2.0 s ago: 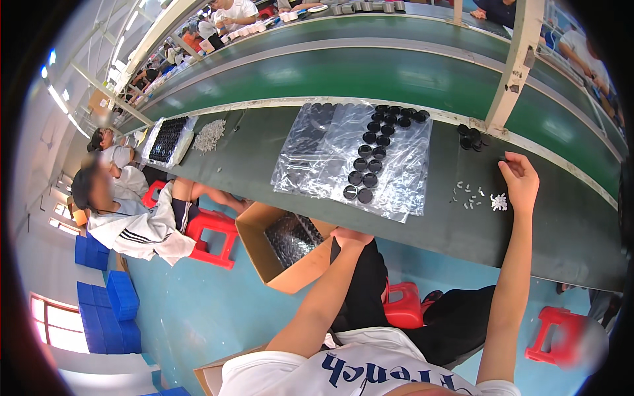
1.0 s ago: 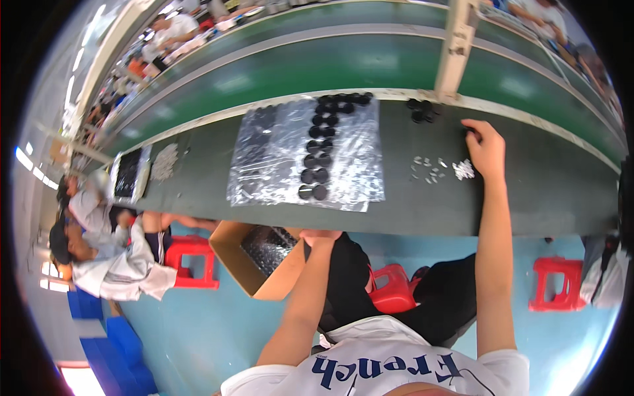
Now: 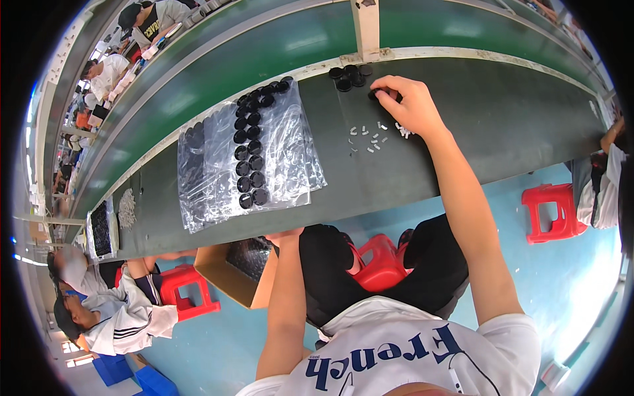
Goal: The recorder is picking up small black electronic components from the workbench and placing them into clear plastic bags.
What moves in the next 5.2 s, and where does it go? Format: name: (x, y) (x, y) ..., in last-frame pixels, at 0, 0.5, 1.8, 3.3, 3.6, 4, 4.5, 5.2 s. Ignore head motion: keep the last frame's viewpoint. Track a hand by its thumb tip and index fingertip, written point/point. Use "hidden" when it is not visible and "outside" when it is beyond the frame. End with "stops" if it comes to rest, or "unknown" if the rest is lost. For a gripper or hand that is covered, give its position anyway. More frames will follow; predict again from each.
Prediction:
round black plastic cap: (375, 95) (349, 102) (319, 114) (323, 117) (320, 117) (333, 129) (341, 113) (355, 102)
right hand: (382, 93)/(377, 85) (372, 107)/(364, 87) (324, 110)/(321, 106) (334, 114)/(324, 108) (331, 114)/(322, 107) (335, 117)/(324, 109) (342, 120)/(338, 108) (352, 106)/(339, 95)

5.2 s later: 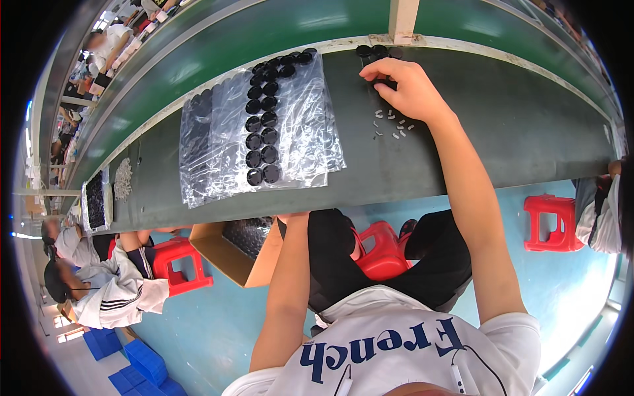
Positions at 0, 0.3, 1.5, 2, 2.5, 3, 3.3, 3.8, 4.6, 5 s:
round black plastic cap: (381, 83) (381, 83) (376, 82) (380, 80) (386, 78) (382, 96) (386, 118) (386, 118) (386, 118) (390, 134)
right hand: (378, 87)/(366, 74) (378, 87)/(365, 74) (384, 78)/(377, 68) (379, 81)/(372, 73) (377, 80)/(372, 75) (382, 74)/(376, 68) (386, 71)/(381, 66) (482, 143)/(468, 143) (401, 156)/(403, 142) (397, 148)/(400, 128)

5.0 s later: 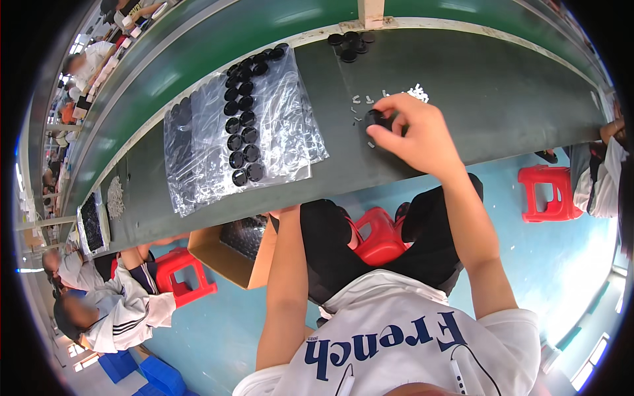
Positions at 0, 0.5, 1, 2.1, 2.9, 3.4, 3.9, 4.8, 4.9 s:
round black plastic cap: (374, 119) (384, 107) (364, 102) (371, 42) (388, 33) (398, 35) (389, 31) stops
left hand: (299, 181)/(282, 178) (302, 180)/(282, 176) (304, 186)/(282, 179) (304, 185)/(284, 179) (303, 183)/(285, 178) (294, 194)/(284, 185) (300, 270)/(312, 265) (297, 264)/(307, 260) (297, 265)/(305, 259)
right hand: (382, 132)/(383, 111) (388, 114)/(383, 102) (371, 112)/(368, 97) (364, 48)/(366, 36) (387, 34)/(385, 30) (398, 40)/(397, 34) (388, 37)/(386, 32) stops

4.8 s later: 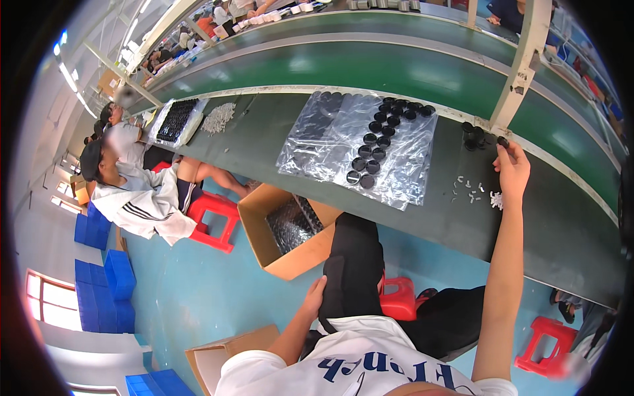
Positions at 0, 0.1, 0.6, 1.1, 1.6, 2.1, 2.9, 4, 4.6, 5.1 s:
left hand: (323, 276)/(331, 279) (323, 276)/(330, 278) (325, 277)/(330, 276) (328, 277)/(330, 273) (326, 275)/(330, 273) (327, 274)/(328, 273) (330, 271)/(334, 270) (328, 377)/(334, 378) (319, 343)/(335, 351) (309, 346)/(323, 350)
right hand: (500, 145)/(501, 142) (500, 146)/(501, 141) (500, 145)/(500, 140) (501, 145)/(501, 141) (502, 146)/(502, 142) (502, 145)/(502, 141) (504, 143)/(504, 140) (509, 139)/(511, 128) (464, 206)/(460, 198) (331, 334)/(326, 321)

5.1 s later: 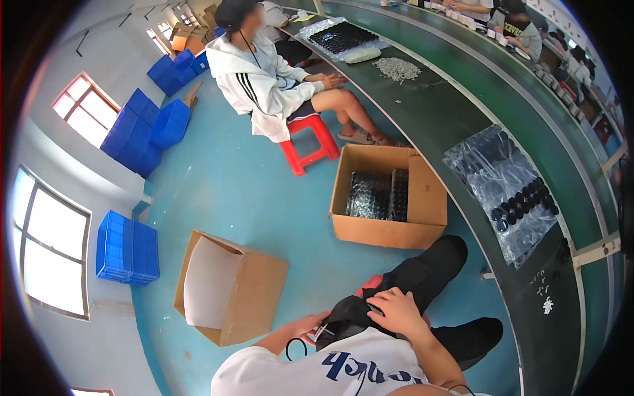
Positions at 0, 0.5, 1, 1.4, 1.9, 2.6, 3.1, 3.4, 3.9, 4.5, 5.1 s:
left hand: (330, 310)/(332, 320) (354, 321)/(358, 297) (348, 318)/(352, 304) (341, 316)/(333, 314) (343, 320)/(341, 309) (333, 319)/(330, 317) (323, 332)/(319, 328) (322, 339)/(319, 336) (325, 342)/(322, 342) (330, 332)/(324, 339) (334, 333)/(328, 339)
right hand: (370, 316)/(372, 302) (376, 318)/(378, 304) (362, 324)/(368, 313) (351, 320)/(357, 310) (370, 313)/(367, 306) (365, 314)/(360, 308) (366, 312)/(363, 305) (366, 311)/(362, 305) (359, 310)/(354, 306) (359, 305)/(355, 301) (362, 307)/(359, 303)

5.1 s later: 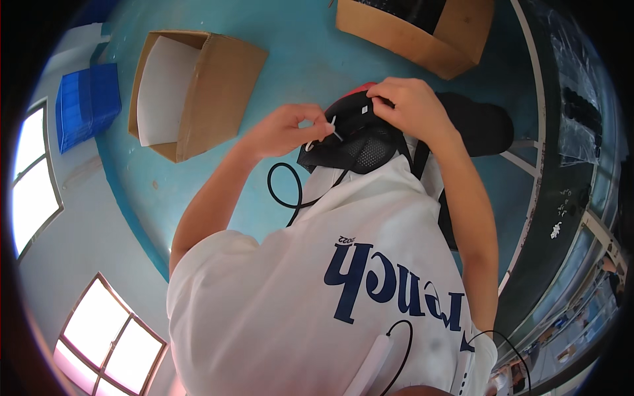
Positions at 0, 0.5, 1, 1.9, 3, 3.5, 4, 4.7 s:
left hand: (330, 130)/(318, 138) (347, 104)/(349, 99) (353, 109)/(349, 103) (346, 104)/(359, 98) (330, 116)/(334, 115) (325, 107)/(330, 109) (328, 112)/(336, 104) (338, 97)/(346, 97)
right hand: (377, 101)/(373, 94) (380, 127)/(365, 116) (389, 124)/(379, 114) (386, 141)/(367, 120) (390, 144)/(370, 123) (385, 138)/(373, 123) (397, 140)/(380, 119) (385, 134)/(360, 111)

